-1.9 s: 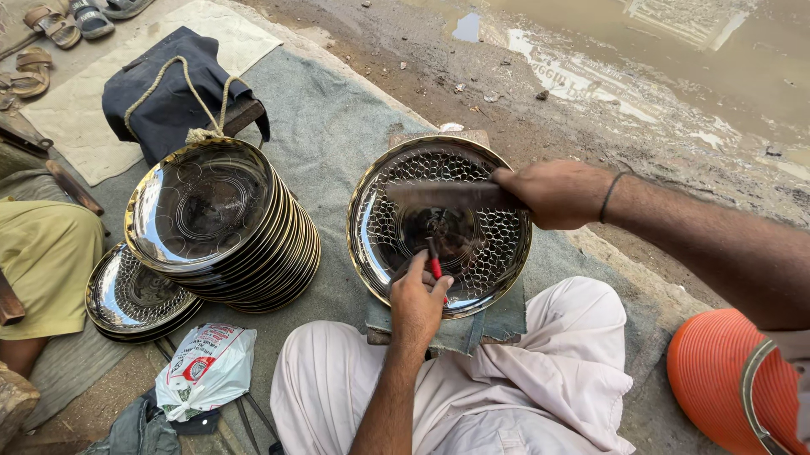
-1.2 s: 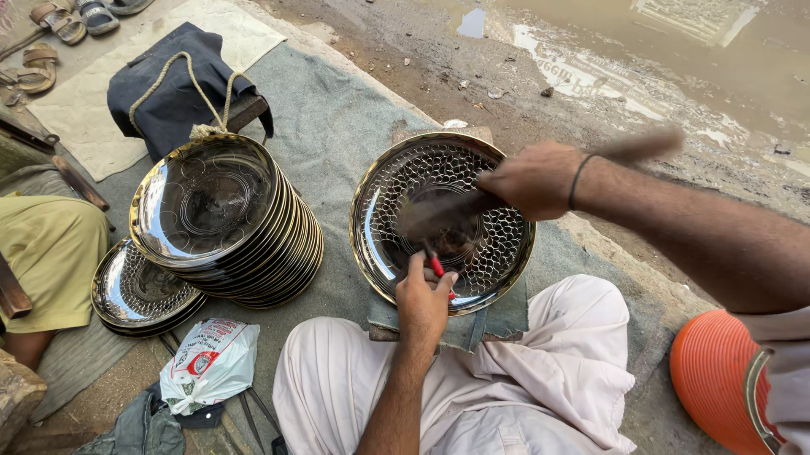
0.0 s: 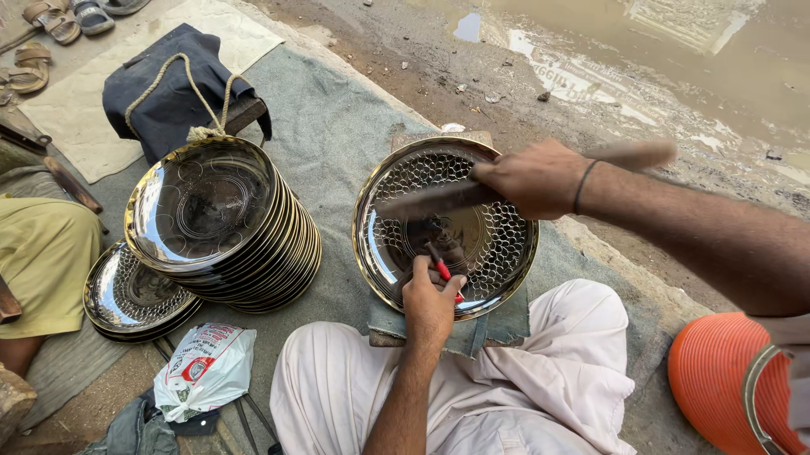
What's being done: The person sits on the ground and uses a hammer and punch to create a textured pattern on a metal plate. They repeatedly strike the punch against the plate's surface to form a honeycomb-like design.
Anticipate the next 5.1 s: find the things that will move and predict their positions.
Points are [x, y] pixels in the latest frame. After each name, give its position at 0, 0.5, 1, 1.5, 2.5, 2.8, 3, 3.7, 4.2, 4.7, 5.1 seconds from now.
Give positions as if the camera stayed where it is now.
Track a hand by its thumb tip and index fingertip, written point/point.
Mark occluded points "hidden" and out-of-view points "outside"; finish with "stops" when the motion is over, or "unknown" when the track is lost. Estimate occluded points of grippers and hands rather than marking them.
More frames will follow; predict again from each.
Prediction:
long wooden striking stick: [526, 179] [560, 185] [535, 175] [588, 278] [609, 350] [639, 312] [587, 289] [594, 238] [603, 348] [621, 351] [595, 325]
red-handled metal punch: [442, 268] [450, 261] [447, 258] [487, 270] [500, 292] [464, 251] [449, 262] [472, 256] [497, 286] [501, 284] [489, 272]
left hand: [463, 277]/[442, 268] [470, 276]/[452, 265] [467, 268]/[447, 260] [491, 292]/[490, 253] [489, 311]/[514, 282] [472, 274]/[467, 242] [464, 275]/[447, 249] [481, 277]/[469, 239] [490, 302]/[509, 277] [488, 295]/[517, 273] [485, 289]/[499, 256]
right hand: [510, 196]/[494, 185] [540, 193]/[523, 190] [514, 191]/[497, 184] [606, 306]/[586, 254] [581, 377]/[601, 323] [585, 349]/[622, 314] [560, 317]/[575, 281] [591, 244]/[555, 199] [597, 383]/[622, 323] [597, 373]/[643, 326] [611, 358]/[602, 299]

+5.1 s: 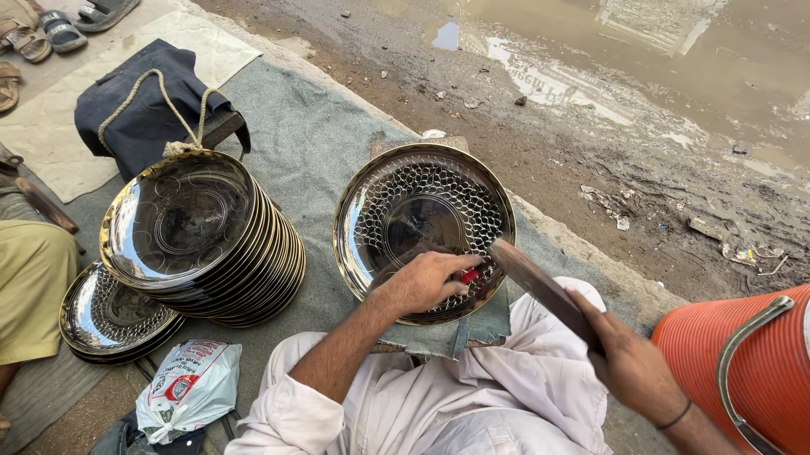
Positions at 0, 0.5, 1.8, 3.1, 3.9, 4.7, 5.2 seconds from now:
long wooden striking stick: [576, 322] [560, 212] [583, 340] [501, 202] [597, 302] [568, 271] [535, 233]
red-handled metal punch: [470, 276] [440, 256] [475, 272] [423, 258] [462, 253] [450, 255] [437, 244]
left hand: [466, 292]/[479, 259] [452, 270]/[437, 240] [469, 290]/[491, 258] [436, 266]/[416, 245] [459, 272]/[470, 238] [454, 266]/[456, 231] [443, 259]/[433, 228]
right hand: [593, 354]/[581, 296] [563, 250]/[562, 177] [573, 373]/[590, 317] [521, 215]/[472, 166] [591, 341]/[604, 278] [587, 295]/[560, 243] [557, 252]/[521, 198]

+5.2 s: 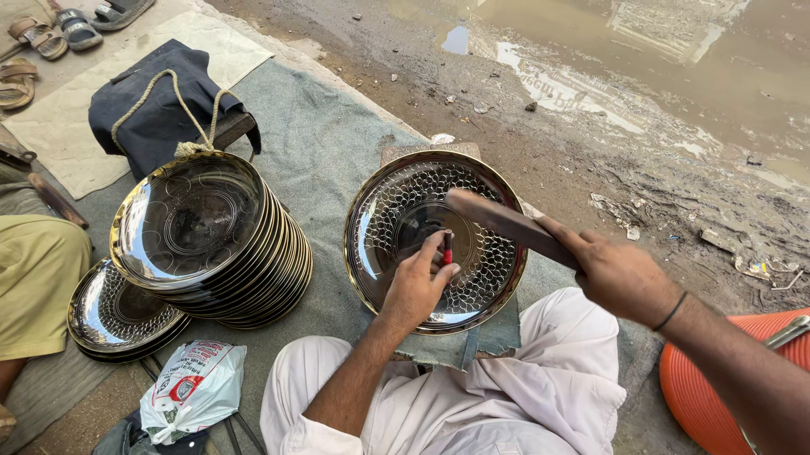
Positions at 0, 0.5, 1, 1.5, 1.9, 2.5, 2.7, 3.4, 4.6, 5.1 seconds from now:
long wooden striking stick: [551, 245] [577, 252] [571, 355] [572, 328] [578, 258] [580, 233] [580, 274] [578, 355] [520, 221] [512, 243]
red-handled metal punch: [448, 252] [456, 255] [479, 278] [471, 267] [444, 256] [431, 265] [456, 260] [467, 269] [411, 272] [400, 272]
left hand: [454, 266]/[445, 234] [463, 268]/[457, 232] [478, 291]/[502, 267] [469, 282]/[486, 250] [451, 268]/[443, 237] [439, 268]/[428, 249] [458, 273]/[458, 236] [469, 284]/[485, 250] [425, 275]/[404, 259] [410, 269]/[390, 261]
right hand: [572, 266]/[538, 209] [581, 291]/[576, 211] [567, 390]/[583, 330] [575, 360]/[577, 305] [594, 269]/[550, 235] [576, 234]/[519, 215] [604, 293]/[565, 239] [576, 390]/[593, 331] [512, 226]/[450, 210] [536, 258]/[498, 207]

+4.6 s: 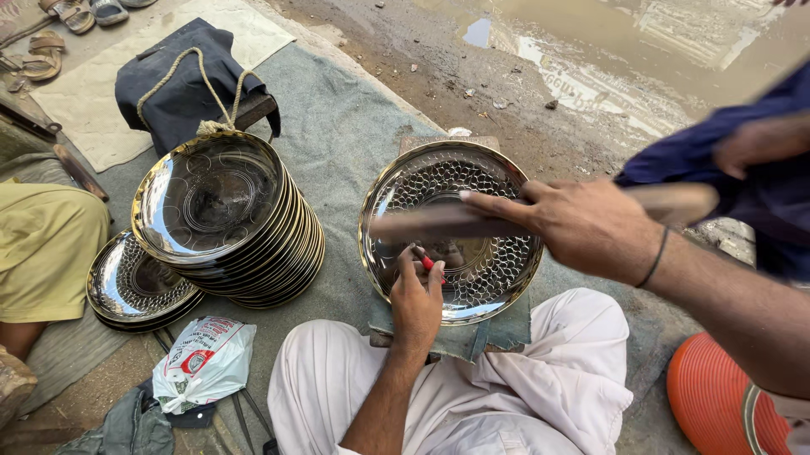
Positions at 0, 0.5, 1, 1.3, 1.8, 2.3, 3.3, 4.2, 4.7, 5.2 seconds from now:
long wooden striking stick: [542, 215] [532, 237] [561, 249] [591, 328] [583, 276] [559, 236] [584, 308] [536, 208] [576, 221] [592, 344]
red-handled metal punch: [427, 262] [416, 261] [439, 261] [482, 273] [467, 263] [448, 260] [473, 269] [432, 270] [443, 263] [484, 282]
left hand: [440, 266]/[421, 249] [426, 259]/[406, 250] [450, 274]/[440, 241] [485, 287]/[500, 251] [474, 276]/[468, 239] [459, 270]/[440, 240] [474, 286]/[478, 252] [448, 277]/[425, 257] [459, 273]/[439, 246] [476, 301]/[494, 273]
right hand: [533, 219]/[471, 200] [556, 253]/[519, 200] [531, 279]/[551, 259] [565, 344]/[579, 326] [576, 302]/[577, 245] [572, 266]/[549, 217] [575, 330]/[583, 275] [515, 226]/[492, 202] [547, 244]/[522, 200] [573, 370]/[593, 321]

